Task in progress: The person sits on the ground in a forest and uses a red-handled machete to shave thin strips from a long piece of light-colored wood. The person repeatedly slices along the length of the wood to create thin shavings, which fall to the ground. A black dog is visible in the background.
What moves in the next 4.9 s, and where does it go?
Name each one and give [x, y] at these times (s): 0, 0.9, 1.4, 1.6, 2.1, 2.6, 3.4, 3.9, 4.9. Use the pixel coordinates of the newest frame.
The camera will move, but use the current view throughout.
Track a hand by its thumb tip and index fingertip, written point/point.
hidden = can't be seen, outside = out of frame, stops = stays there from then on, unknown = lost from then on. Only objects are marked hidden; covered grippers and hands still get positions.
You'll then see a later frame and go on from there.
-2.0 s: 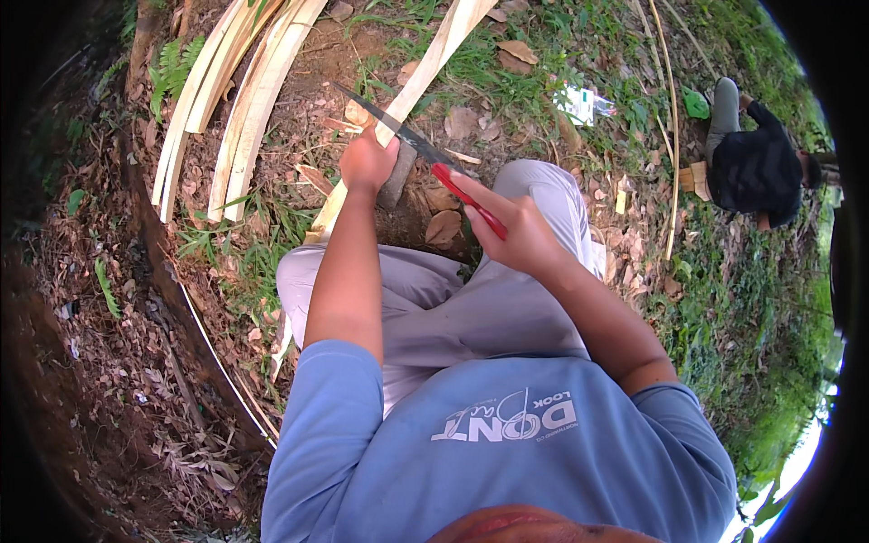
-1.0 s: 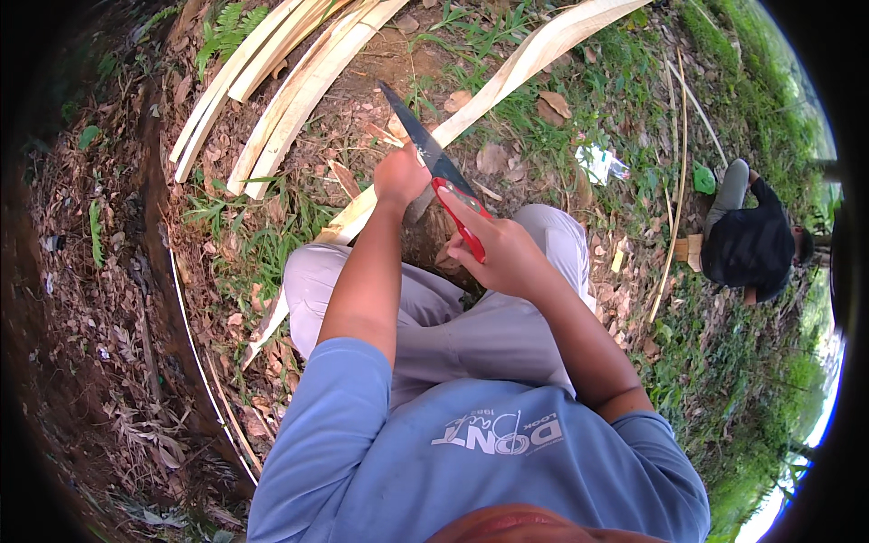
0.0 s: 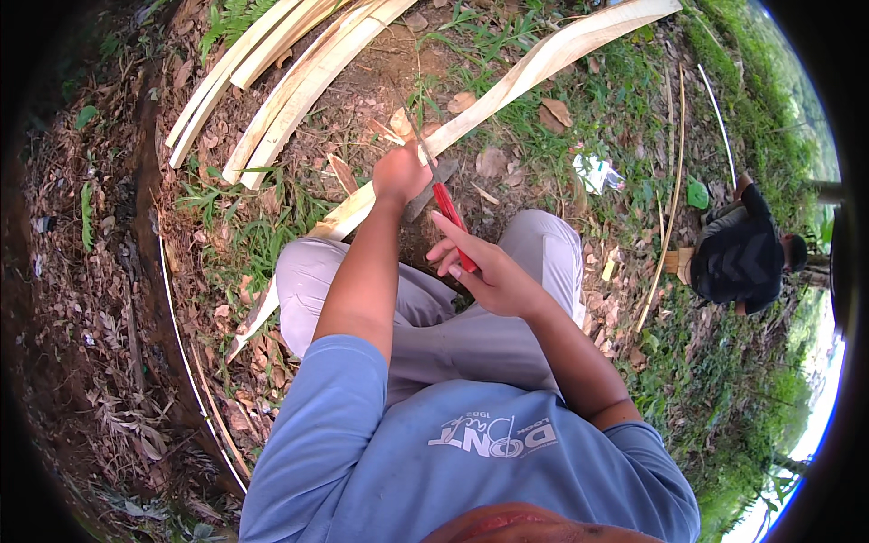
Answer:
red-handled saw: [437, 183] [482, 217] [477, 191] [478, 199] [465, 179] [463, 178] [501, 247] [487, 248] [497, 255]
right hand: [453, 276]/[438, 215] [505, 280]/[508, 240] [505, 249]/[503, 212] [506, 258]/[504, 221] [491, 243]/[492, 205] [492, 239]/[491, 198] [537, 304]/[535, 258] [519, 313]/[518, 268] [530, 323]/[534, 279]

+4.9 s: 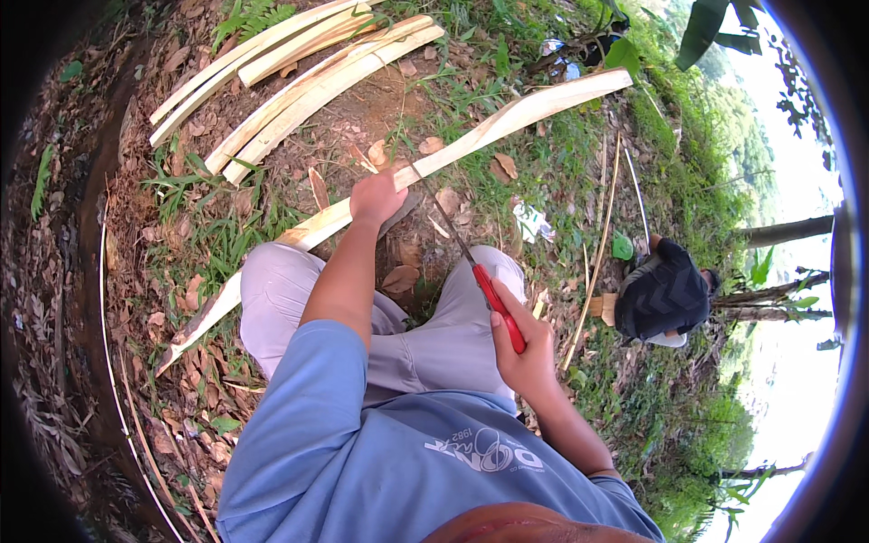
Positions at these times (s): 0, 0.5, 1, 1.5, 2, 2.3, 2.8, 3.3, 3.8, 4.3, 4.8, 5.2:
red-handled saw: [470, 259] [453, 264] [424, 205] [476, 267] [437, 205] [474, 272] [434, 201] [479, 287] [434, 199] [484, 284] [439, 213] [483, 285]
right hand: [496, 316]/[499, 279] [475, 325]/[476, 282] [441, 254]/[442, 218] [504, 328]/[506, 287] [459, 253]/[459, 218] [494, 325]/[497, 288] [456, 251]/[457, 218] [503, 342]/[505, 306] [454, 244]/[457, 215] [504, 340]/[507, 305] [460, 261]/[461, 231] [507, 341]/[507, 307]

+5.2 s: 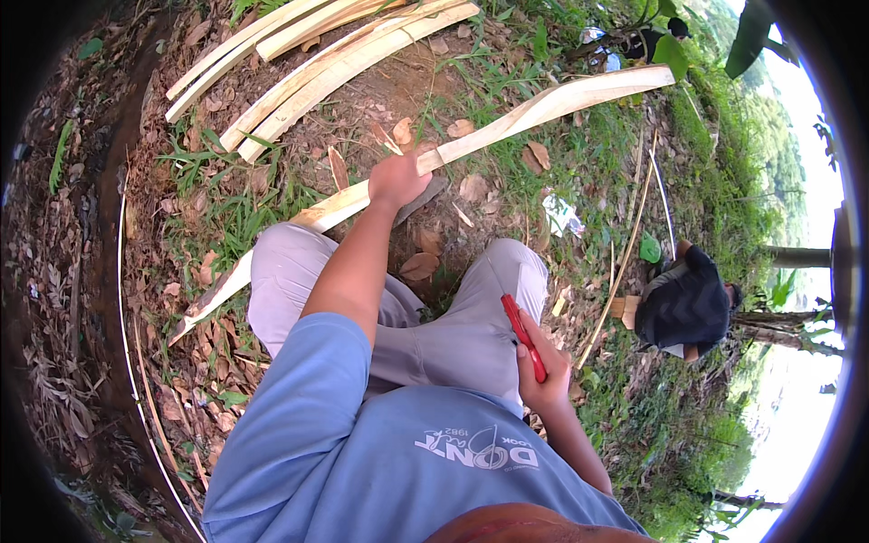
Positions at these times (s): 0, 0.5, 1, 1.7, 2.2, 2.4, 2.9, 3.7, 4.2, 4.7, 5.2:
red-handled saw: [501, 286] [493, 287] [488, 251] [500, 272] [475, 232] [456, 184] [499, 280] [490, 253] [469, 207] [499, 282] [467, 202]
right hand: [521, 348]/[524, 313] [510, 345]/[516, 310] [507, 310]/[510, 274] [517, 328]/[524, 294] [494, 285]/[498, 248] [471, 237]/[476, 205] [515, 339]/[523, 302] [507, 310]/[515, 275] [488, 263]/[494, 227] [512, 335]/[519, 300] [488, 255]/[492, 220]

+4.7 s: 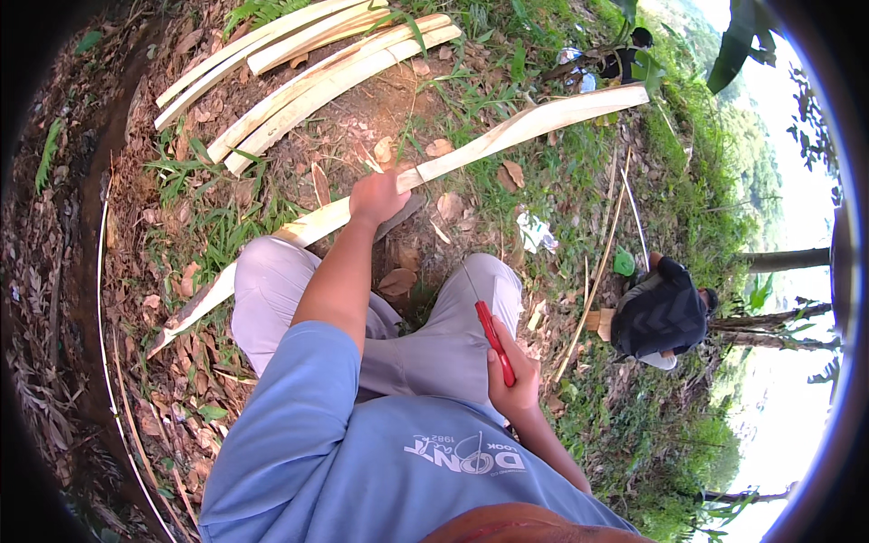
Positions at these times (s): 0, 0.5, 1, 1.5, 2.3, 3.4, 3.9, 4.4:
red-handled saw: [477, 295] [446, 219] [475, 294] [489, 287] [466, 283] [466, 272] [442, 225] [452, 243]
right hand: [490, 345]/[497, 311] [466, 270]/[470, 236] [491, 351]/[497, 316] [517, 347]/[521, 312] [485, 339]/[487, 306] [480, 338]/[484, 303] [451, 291]/[457, 250] [457, 311]/[466, 271]

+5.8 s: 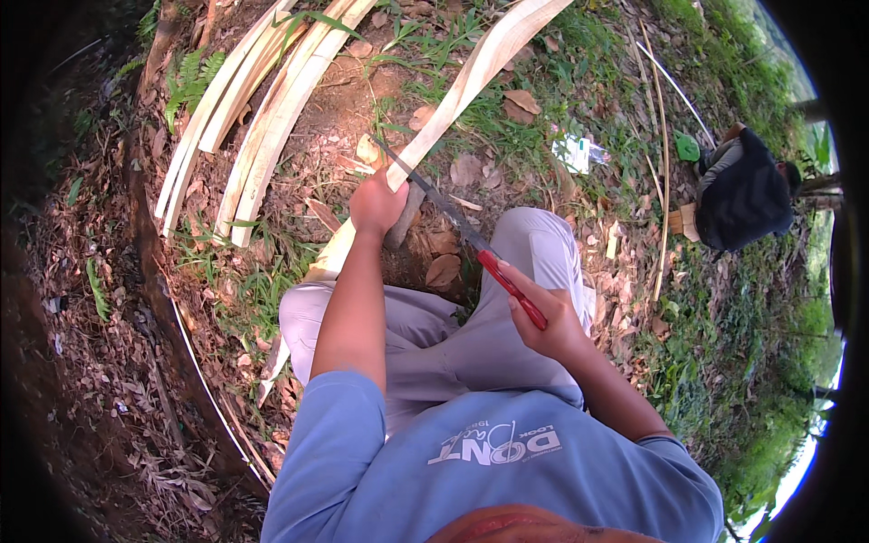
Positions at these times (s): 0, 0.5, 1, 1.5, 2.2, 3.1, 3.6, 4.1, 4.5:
red-handled saw: [475, 243] [466, 227] [441, 216] [442, 228] [477, 209] [457, 229] [486, 299] [505, 283] [512, 280]
right hand: [504, 297]/[497, 256] [501, 282]/[489, 243] [473, 289]/[466, 242] [471, 284]/[466, 239] [530, 263]/[525, 223] [506, 275]/[495, 238] [527, 359]/[518, 318] [543, 346]/[539, 306] [551, 341]/[548, 300]

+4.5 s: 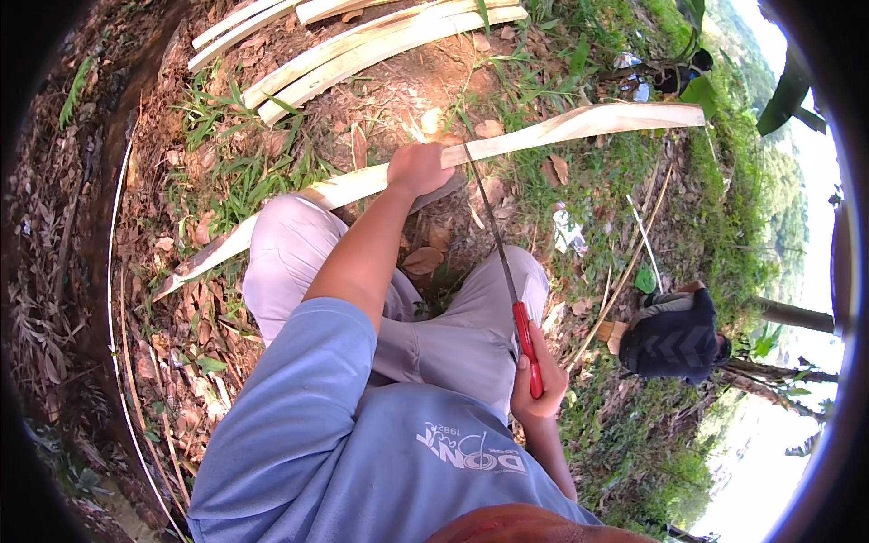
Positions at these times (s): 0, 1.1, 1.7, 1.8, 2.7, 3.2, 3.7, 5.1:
red-handled saw: [513, 293] [497, 234] [486, 200] [487, 208] [507, 268] [516, 279] [485, 205] [524, 291]
right hand: [523, 358]/[535, 323] [513, 290]/[521, 260] [497, 249]/[506, 216] [498, 263]/[508, 230] [521, 329]/[532, 293] [536, 350]/[544, 310] [500, 261]/[510, 227] [542, 353]/[553, 315]

